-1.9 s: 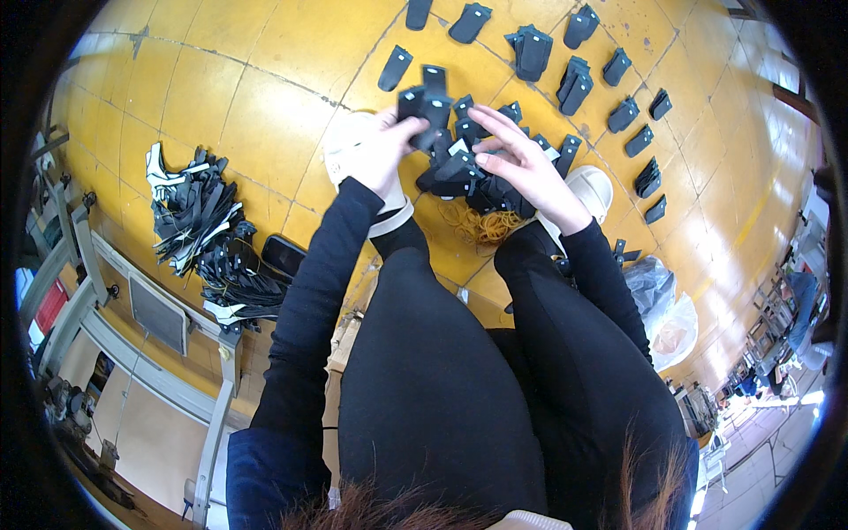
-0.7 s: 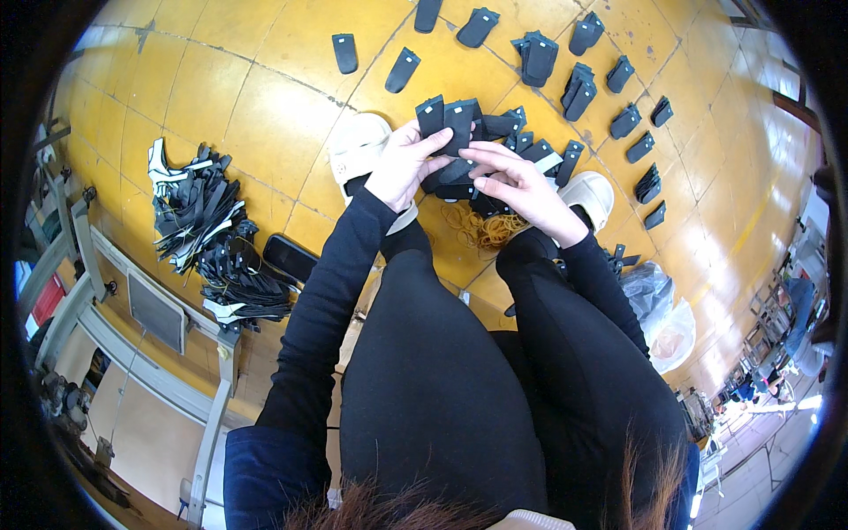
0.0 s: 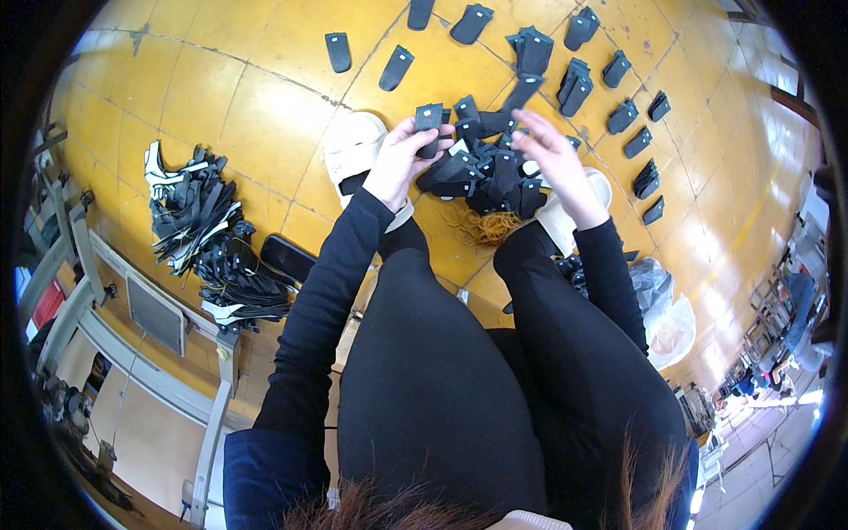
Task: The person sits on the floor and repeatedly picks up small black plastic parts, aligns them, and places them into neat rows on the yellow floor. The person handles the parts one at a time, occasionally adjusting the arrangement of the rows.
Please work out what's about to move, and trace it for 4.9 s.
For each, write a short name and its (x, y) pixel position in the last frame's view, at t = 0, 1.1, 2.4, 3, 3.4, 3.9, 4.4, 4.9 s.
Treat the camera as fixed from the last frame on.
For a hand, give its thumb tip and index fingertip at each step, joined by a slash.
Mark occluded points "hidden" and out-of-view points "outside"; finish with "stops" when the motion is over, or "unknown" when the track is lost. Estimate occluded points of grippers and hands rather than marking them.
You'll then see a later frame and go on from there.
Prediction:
flat black part: (522, 93) (534, 55) stops
flat black part: (428, 127) (670, 175) (646, 179) stops
flat black part: hidden (418, 134) (451, 107) (654, 213) stops
small bunch of flat black parts: (427, 132) (417, 139) (421, 126) (402, 140) (431, 134) (435, 143) (457, 156) (456, 180)
left hand: (433, 131)/(438, 118) (418, 134)/(425, 126) (441, 131)/(445, 125) (404, 144)/(416, 128) (432, 140)/(441, 122) (435, 151)/(437, 136) (452, 159)/(451, 149) (451, 173)/(448, 166)
right hand: (517, 136)/(515, 111) (678, 181)/(669, 170) (479, 170)/(465, 142) (643, 228)/(648, 221) (649, 230)/(654, 223) (643, 214)/(646, 206) (540, 159)/(534, 141) (515, 165)/(513, 155)

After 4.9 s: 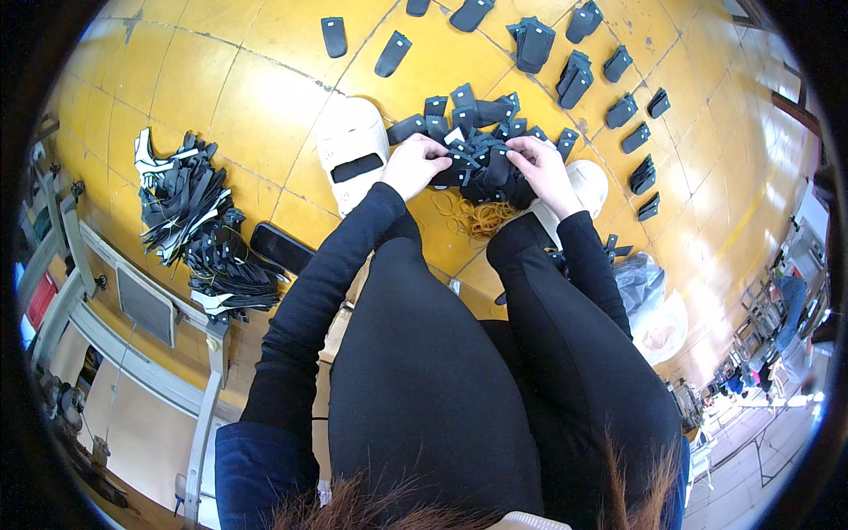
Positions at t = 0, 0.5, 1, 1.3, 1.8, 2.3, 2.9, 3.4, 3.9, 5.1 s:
small bunch of flat black parts: (450, 170) (450, 171) (449, 168) (450, 168) (450, 159) (428, 142) (405, 115) (392, 121) stops
left hand: (445, 162)/(443, 155) (445, 164)/(441, 156) (446, 162)/(440, 154) (447, 161)/(439, 154) (452, 154)/(443, 146) (444, 150)/(436, 138) (423, 114)/(421, 104) (408, 107)/(408, 112) (418, 121)/(409, 106) (417, 123)/(419, 112)
right hand: (511, 155)/(509, 146) (488, 152)/(485, 140) (479, 154)/(483, 149) (490, 137)/(494, 136) (490, 140)/(492, 138) (527, 121)/(524, 115) (530, 132)/(523, 108) (518, 134)/(515, 115) (480, 160)/(471, 140) (533, 150)/(542, 151)

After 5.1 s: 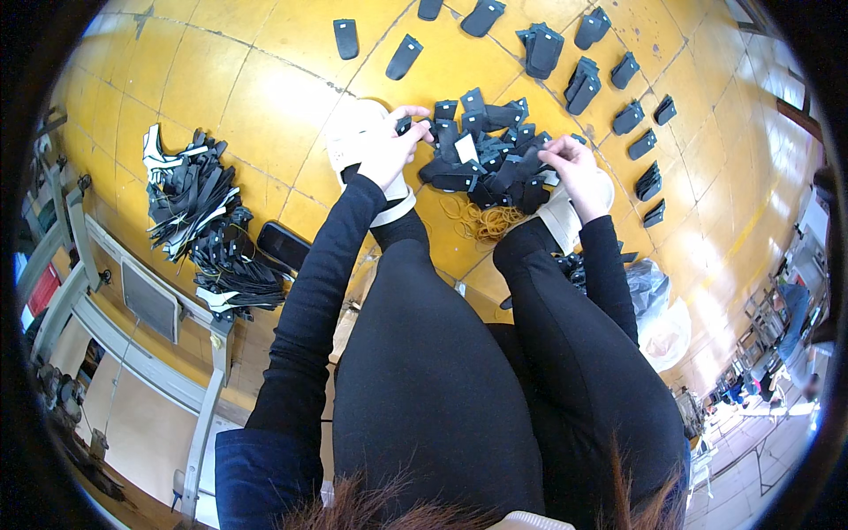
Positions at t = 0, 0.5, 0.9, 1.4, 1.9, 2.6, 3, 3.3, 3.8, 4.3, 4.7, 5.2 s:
small bunch of flat black parts: (404, 126) (405, 126) (405, 125) (404, 125) (404, 125) (431, 131) (475, 142) (461, 145) (455, 140) (448, 139) (451, 145) (450, 147)
left hand: (427, 126)/(428, 115) (427, 125)/(429, 115) (428, 125)/(429, 114) (427, 125)/(430, 114) (427, 125)/(430, 114) (452, 136)/(451, 121) (489, 153)/(484, 143) (476, 148)/(474, 144) (475, 150)/(475, 140) (468, 148)/(468, 136) (470, 149)/(476, 143) (470, 148)/(469, 143)
right hand: (541, 155)/(549, 156) (546, 155)/(549, 147) (539, 167)/(541, 164) (519, 187)/(528, 185) (510, 180)/(516, 178) (513, 151)/(515, 153) (514, 149)/(512, 142) (516, 166)/(514, 153) (492, 167)/(499, 156) (491, 160)/(499, 145) (484, 163)/(492, 144) (490, 169)/(499, 166)

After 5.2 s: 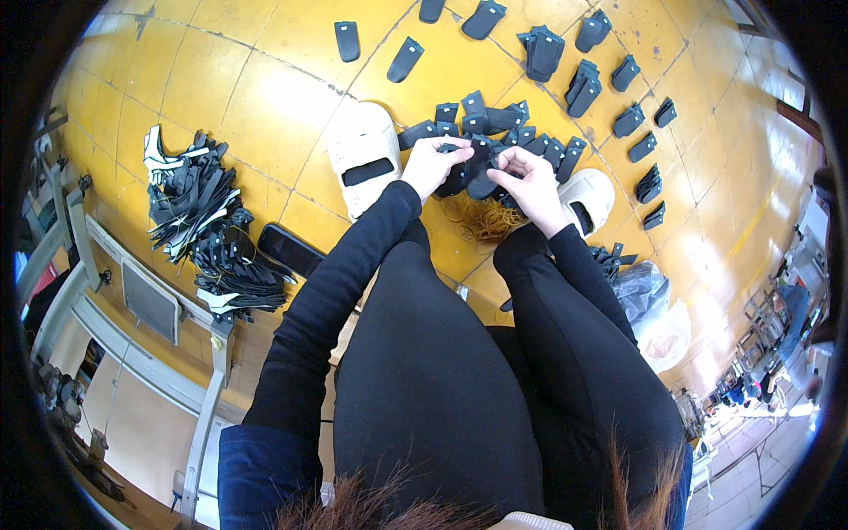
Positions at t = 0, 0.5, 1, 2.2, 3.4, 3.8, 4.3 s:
flat black part: hidden hidden hidden hidden (514, 153) (521, 147) (498, 147)
left hand: (471, 151)/(469, 146) (479, 163)/(478, 159) (472, 159)/(469, 154) (459, 171)/(456, 162) (481, 178)/(478, 168) (485, 172)/(481, 161) (470, 161)/(467, 153)
right hand: (491, 172)/(500, 169) (496, 168)/(499, 153) (500, 169)/(505, 163) (510, 162)/(518, 160) (509, 158)/(522, 175) (517, 150)/(529, 168) (499, 157)/(496, 149)

